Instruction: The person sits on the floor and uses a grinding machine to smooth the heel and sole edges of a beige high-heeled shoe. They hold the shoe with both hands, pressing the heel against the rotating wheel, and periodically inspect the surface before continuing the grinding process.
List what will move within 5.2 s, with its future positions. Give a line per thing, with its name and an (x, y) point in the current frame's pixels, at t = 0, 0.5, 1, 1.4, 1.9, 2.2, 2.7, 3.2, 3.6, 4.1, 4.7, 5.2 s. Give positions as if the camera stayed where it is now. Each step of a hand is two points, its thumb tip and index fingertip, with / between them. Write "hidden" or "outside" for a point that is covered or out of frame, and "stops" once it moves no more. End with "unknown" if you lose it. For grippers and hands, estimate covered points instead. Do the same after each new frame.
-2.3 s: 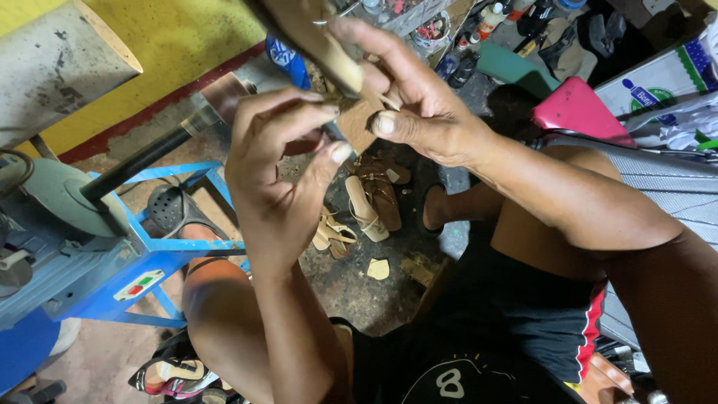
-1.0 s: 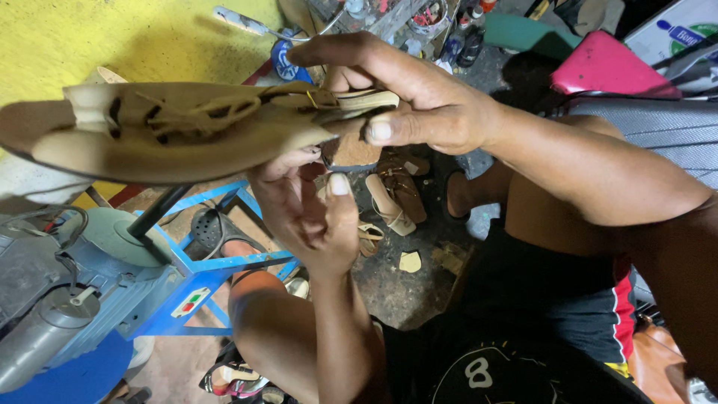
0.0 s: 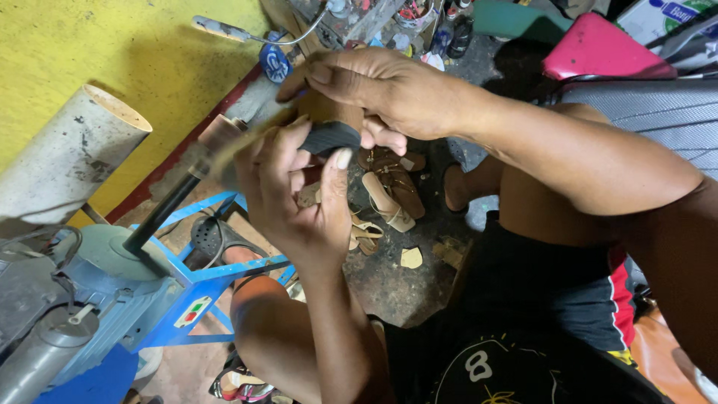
beige lace-up block-heel sandal: (294, 132) (335, 153) (364, 160) (363, 159) (366, 186) (355, 197) (297, 188) (282, 182) (279, 178) (286, 183) (319, 212) (344, 220)
left hand: (349, 148)/(305, 126) (336, 144)/(286, 150) (267, 146)/(271, 129) (261, 150)/(269, 148) (291, 168)/(278, 125) (278, 164)/(271, 145) (220, 174)/(241, 162) (203, 171)/(224, 153) (202, 166)/(225, 149) (203, 169)/(223, 152) (235, 170)/(265, 167) (272, 172)/(299, 163)
right hand: (324, 75)/(289, 99) (331, 95)/(306, 88) (337, 88)/(325, 117) (331, 93)/(318, 124) (324, 116)/(312, 169) (309, 139)/(310, 179) (256, 169)/(244, 161) (245, 161)/(235, 162) (240, 159)/(231, 161) (240, 160)/(230, 159) (300, 190)/(284, 158) (344, 198)/(328, 172)

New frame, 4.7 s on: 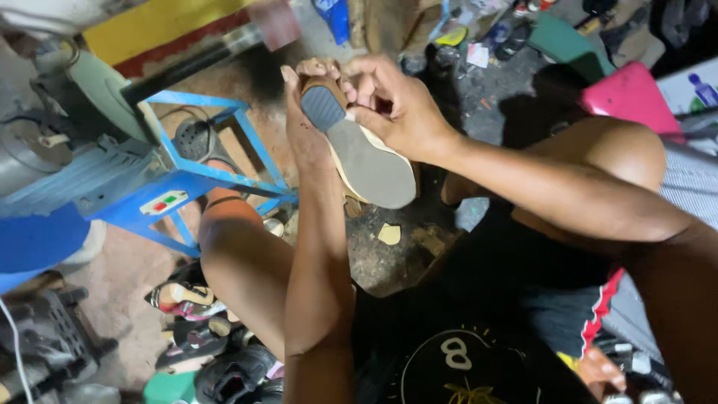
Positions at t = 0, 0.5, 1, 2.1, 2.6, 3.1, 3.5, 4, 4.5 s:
beige lace-up block-heel sandal: (359, 148) (386, 160) (399, 163) (395, 168) (378, 162) (350, 144) (333, 131) (325, 123) (331, 156)
left hand: (280, 70)/(315, 78) (325, 85)/(357, 85) (335, 73)/(366, 78) (379, 93)/(391, 100) (325, 96)/(347, 96) (281, 94)/(301, 86) (261, 83)/(289, 82) (245, 75)/(274, 67) (291, 95)/(291, 112)
right hand: (347, 117)/(345, 73) (402, 139)/(405, 101) (398, 135)/(406, 114) (415, 134)/(423, 135) (383, 137)/(388, 113) (324, 100)/(330, 117) (298, 83)/(308, 101) (287, 72)/(301, 94) (321, 116)/(322, 118)

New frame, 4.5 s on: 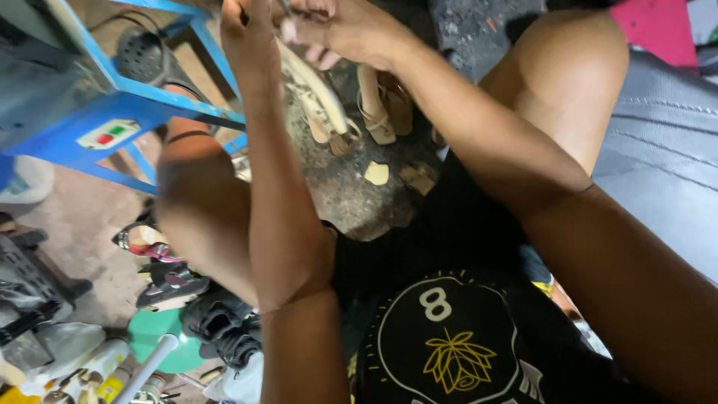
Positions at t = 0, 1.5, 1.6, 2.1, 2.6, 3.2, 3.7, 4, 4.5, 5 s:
beige lace-up block-heel sandal: (309, 81) (347, 184) stops
beige lace-up block-heel sandal: (338, 131) (330, 105) (336, 103) (351, 80) (337, 68) (319, 60) (302, 31) outside outside outside
left hand: outside/(257, 16) (341, 123)/(346, 138) (337, 107)/(349, 125) (305, 71)/(348, 82) (220, 41)/(249, 56) (241, 4)/(269, 13) (219, 6)/(246, 2) (237, 14)/(248, 1) (309, 10)/outside outside
right hand: (295, 22)/(298, 27) (489, 102)/(492, 37) (482, 107)/(482, 52) (359, 93)/(332, 32) (314, 11)/(306, 35) (290, 6)/outside outside outside outside outside

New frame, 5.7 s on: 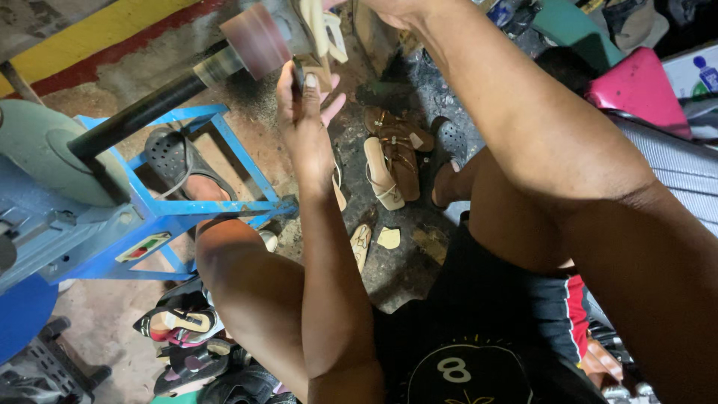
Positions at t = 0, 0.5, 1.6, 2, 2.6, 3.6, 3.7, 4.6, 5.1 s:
beige lace-up block-heel sandal: (317, 31) (321, 31) (313, 33) (313, 30) (356, 18) (383, 6) (378, 7) (342, 25) (325, 28)
left hand: (308, 81)/(295, 59) (305, 74)/(306, 62) (296, 73)/(295, 60) (297, 76)/(294, 56) (384, 98)/(336, 72) (427, 88)/(383, 46) (424, 90)/(379, 50) (341, 83)/(314, 51) (321, 77)/(303, 51)

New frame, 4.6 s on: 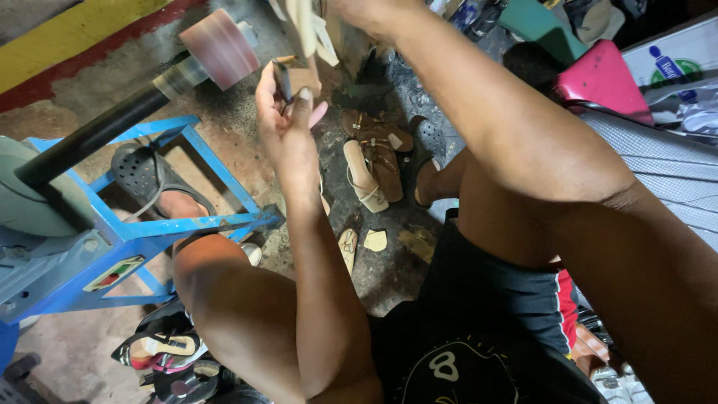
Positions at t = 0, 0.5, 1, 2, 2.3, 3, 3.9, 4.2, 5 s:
beige lace-up block-heel sandal: (303, 31) (283, 37) (280, 38) (276, 36) (348, 69) (354, 137) (306, 129) stops
left hand: (305, 92)/(274, 61) (284, 87)/(263, 61) (277, 85)/(257, 59) (282, 109)/(249, 81) (297, 123)/(272, 96) (288, 120)/(277, 91) (248, 91)/(244, 70) stops

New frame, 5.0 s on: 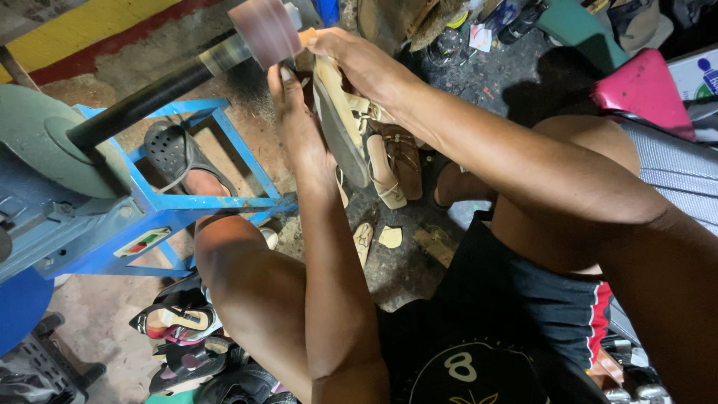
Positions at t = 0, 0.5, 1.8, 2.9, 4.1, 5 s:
beige lace-up block-heel sandal: (341, 117) (355, 127) (356, 122) (359, 127) (344, 113) (363, 134)
left hand: (285, 72)/(291, 54) (291, 80)/(288, 56) (292, 76)/(293, 56) (293, 79)/(301, 54) (294, 71)/(291, 48) (304, 83)/(303, 58)
right hand: (319, 47)/(304, 47) (329, 59)/(315, 52) (329, 49)/(311, 47) (335, 61)/(326, 46) (329, 47)/(316, 46) (337, 89)/(335, 31)

